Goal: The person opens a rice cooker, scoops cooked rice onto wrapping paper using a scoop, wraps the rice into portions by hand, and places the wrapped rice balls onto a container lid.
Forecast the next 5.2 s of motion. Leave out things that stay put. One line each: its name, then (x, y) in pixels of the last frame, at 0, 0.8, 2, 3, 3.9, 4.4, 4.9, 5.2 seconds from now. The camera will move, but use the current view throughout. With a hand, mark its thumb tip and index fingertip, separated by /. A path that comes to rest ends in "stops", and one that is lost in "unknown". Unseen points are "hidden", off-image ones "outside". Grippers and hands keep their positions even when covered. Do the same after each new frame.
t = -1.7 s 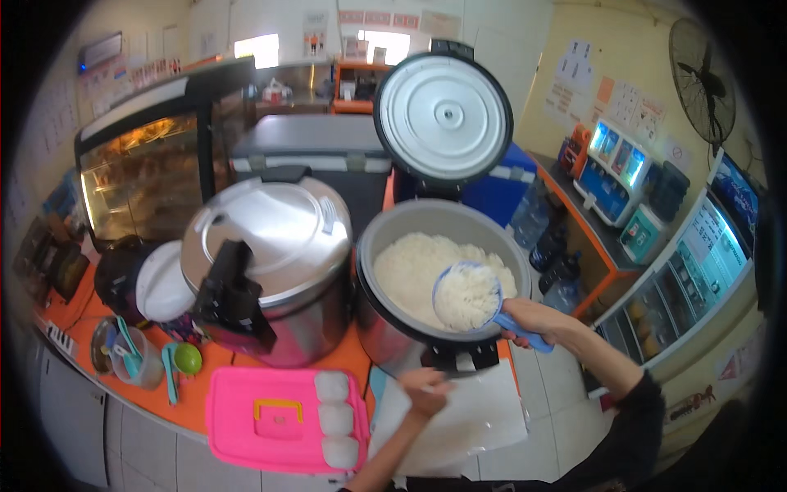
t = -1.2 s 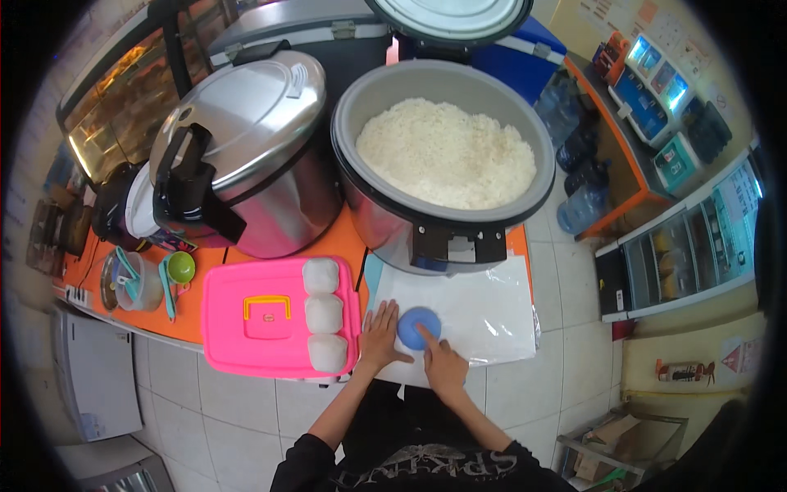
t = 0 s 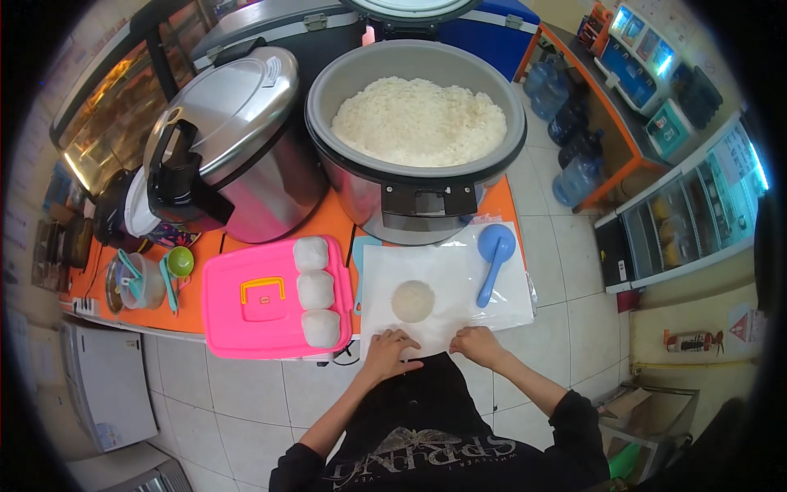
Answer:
blue rice scoop: (496, 252) (496, 252) (496, 252) (496, 252) (496, 252) (496, 252) (586, 199) (433, 74)
white paper rice wrap: (414, 301) (416, 297) (413, 300) (409, 300) (434, 324) (340, 316) (293, 255) (280, 256)
white paper rice wrap: hidden hidden hidden hidden hidden (396, 305) (399, 288) (399, 288)
left hand: (415, 362)/(413, 346) (374, 308)/(367, 293) (419, 317)/(395, 308) (393, 286)/(399, 273) (425, 322)/(420, 310) (315, 296)/(326, 291) (278, 253)/(261, 255) (449, 222)/(447, 227)
right hand: (453, 353)/(457, 347) (461, 314)/(462, 307) (440, 285)/(426, 279) (424, 292)/(422, 281) (437, 300)/(423, 309) (419, 301)/(429, 269) (574, 220)/(599, 197) (446, 76)/(436, 53)

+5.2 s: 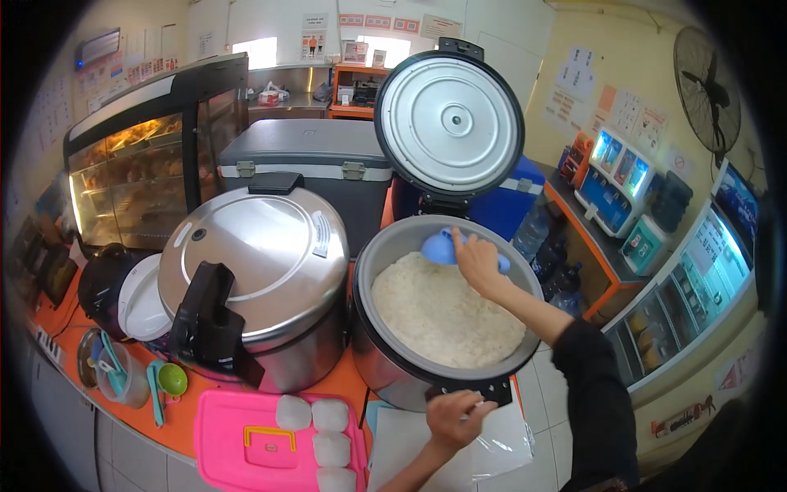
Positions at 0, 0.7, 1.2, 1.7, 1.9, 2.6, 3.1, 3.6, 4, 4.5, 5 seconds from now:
blue rice scoop: (446, 250) (439, 330) (420, 336) (491, 435) (417, 463) (487, 409) stops
white paper rice wrap: (412, 449) (412, 449) (412, 449) (414, 455) (411, 441) (418, 453) (412, 462) (414, 465) (414, 461) (413, 463) (408, 458)
left hand: (471, 404)/(470, 409) (468, 407)/(473, 410) (465, 396)/(470, 400) (382, 455)/(369, 435) (403, 485)/(387, 442) outside/(404, 484) outside (383, 487)/(379, 477) (383, 474)/(376, 471) (387, 462)/(373, 447) (418, 468)/(387, 464)
right hand: (460, 254)/(453, 230) (458, 322)/(441, 307) (443, 342)/(429, 325) (494, 447)/(498, 427) (433, 471)/(425, 459) (481, 422)/(497, 404) outside (455, 489)/(453, 485) (457, 457)/(455, 459) (444, 447)/(440, 439) (445, 454)/(434, 450)

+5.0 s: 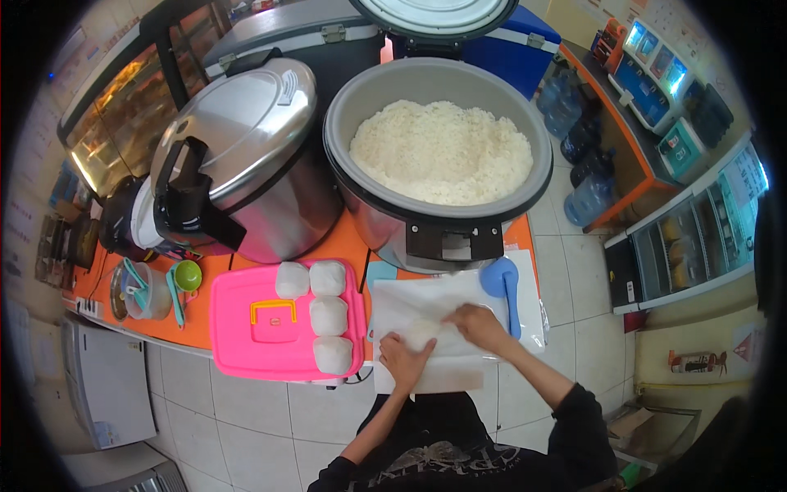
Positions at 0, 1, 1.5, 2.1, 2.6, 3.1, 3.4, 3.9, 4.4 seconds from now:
blue rice scoop: (503, 285) (503, 285) (503, 285) (503, 285) (493, 274) (551, 88) (491, 119) (482, 167) (453, 188)
white paper rice wrap: (422, 331) (422, 334) (419, 334) (436, 356) (292, 309) stops
left hand: (432, 344)/(400, 336) (407, 322)/(413, 310) (403, 333)/(406, 320) (419, 352)/(420, 348) (273, 303)/(272, 310) (363, 273)/(359, 277) (467, 263)/(478, 273) (469, 257)/(475, 269) (464, 257)/(473, 269)
right hand: (460, 330)/(449, 324) (441, 329)/(437, 314) (421, 330)/(434, 320) (434, 357)/(439, 341) (500, 294)/(507, 263) (562, 127)/(576, 94) (504, 110)/(503, 103) (501, 158)/(498, 152) (483, 187)/(473, 168)

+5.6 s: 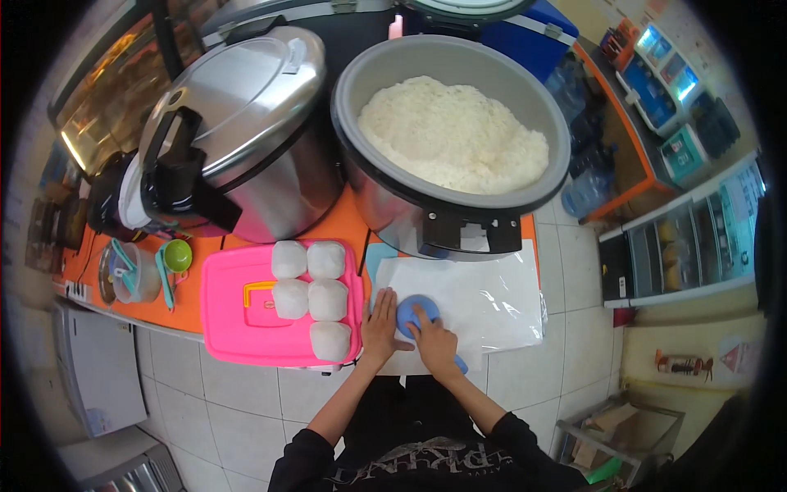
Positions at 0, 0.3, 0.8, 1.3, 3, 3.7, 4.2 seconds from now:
blue rice scoop: (419, 319) (422, 313) (512, 273) stops
white paper rice wrap: (430, 295) (423, 294) (423, 312) (421, 314) (419, 317) (419, 320) (419, 323)
left hand: (408, 349)/(390, 294) (406, 346)/(387, 295) (402, 366)/(408, 357) (426, 373)/(425, 360) (411, 325)/(384, 316) (401, 325)/(401, 308) (399, 330)/(399, 322)
right hand: (418, 327)/(422, 308) (434, 312)/(449, 295) (459, 370)/(455, 357) (458, 370)/(465, 362) (451, 336)/(441, 331) (437, 316)/(439, 303) (434, 334)/(440, 317)

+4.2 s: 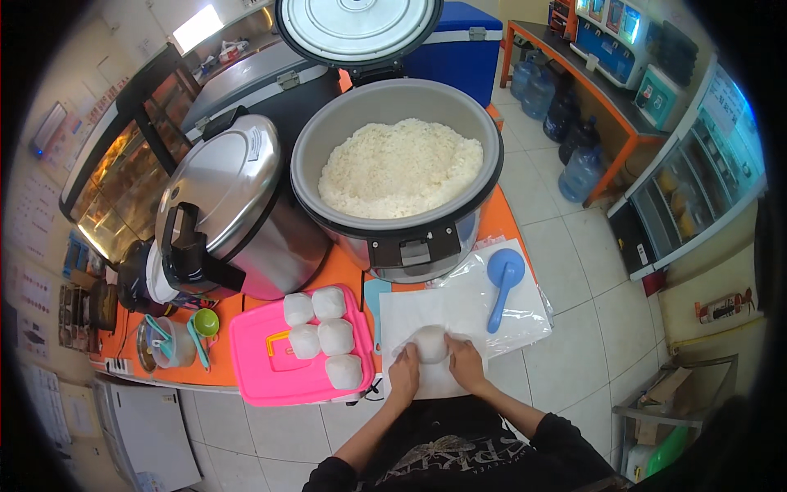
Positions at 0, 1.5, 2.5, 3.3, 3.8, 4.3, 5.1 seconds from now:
blue rice scoop: (504, 277) (549, 223) (433, 173) (396, 186) (449, 310) (429, 339) (495, 280)
white paper rice wrap: (429, 344) (326, 372) (316, 373) stops
left hand: (412, 354)/(410, 346) (305, 369)/(299, 377) (449, 264)/(456, 268) (423, 336)/(421, 336) outside (434, 368)/(402, 327) (419, 385)/(420, 377)
right hand: (446, 351)/(449, 335) (556, 250)/(572, 219) (454, 168)/(446, 160) (417, 178)/(422, 184) (473, 329)/(476, 303) (427, 347)/(426, 332) (472, 380)/(468, 371)

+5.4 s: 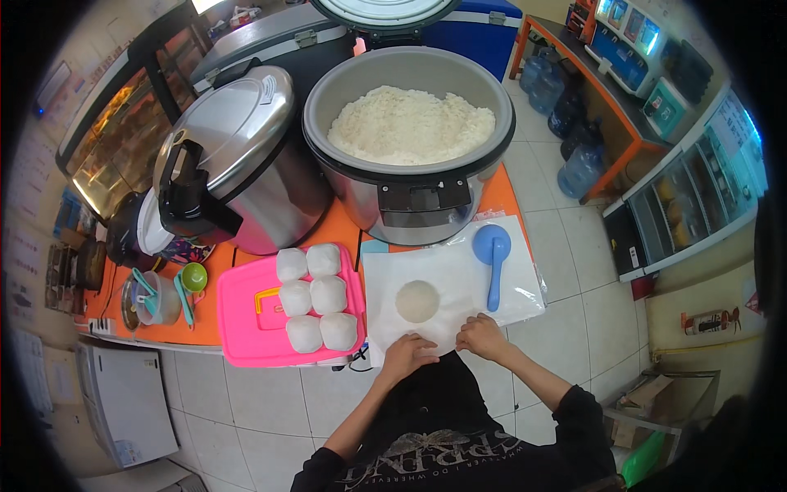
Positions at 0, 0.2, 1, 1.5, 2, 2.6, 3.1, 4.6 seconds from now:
white paper rice wrap: (417, 301) (416, 302) (425, 308) (421, 299) (423, 291) (428, 299) (427, 301) (277, 275)
left hand: (434, 358)/(430, 345) (433, 353)/(429, 342) (398, 343)/(393, 348) (390, 280)/(374, 266) (418, 292)/(391, 290) (403, 315)/(398, 302) (407, 303)/(405, 291) (262, 270)/(257, 279)
right hand: (460, 350)/(464, 344) (455, 351)/(459, 337) (460, 301)/(457, 297) (416, 273)/(399, 260) (447, 309)/(441, 306) (450, 302)/(447, 285) (443, 309)/(443, 293) (504, 269)/(515, 236)

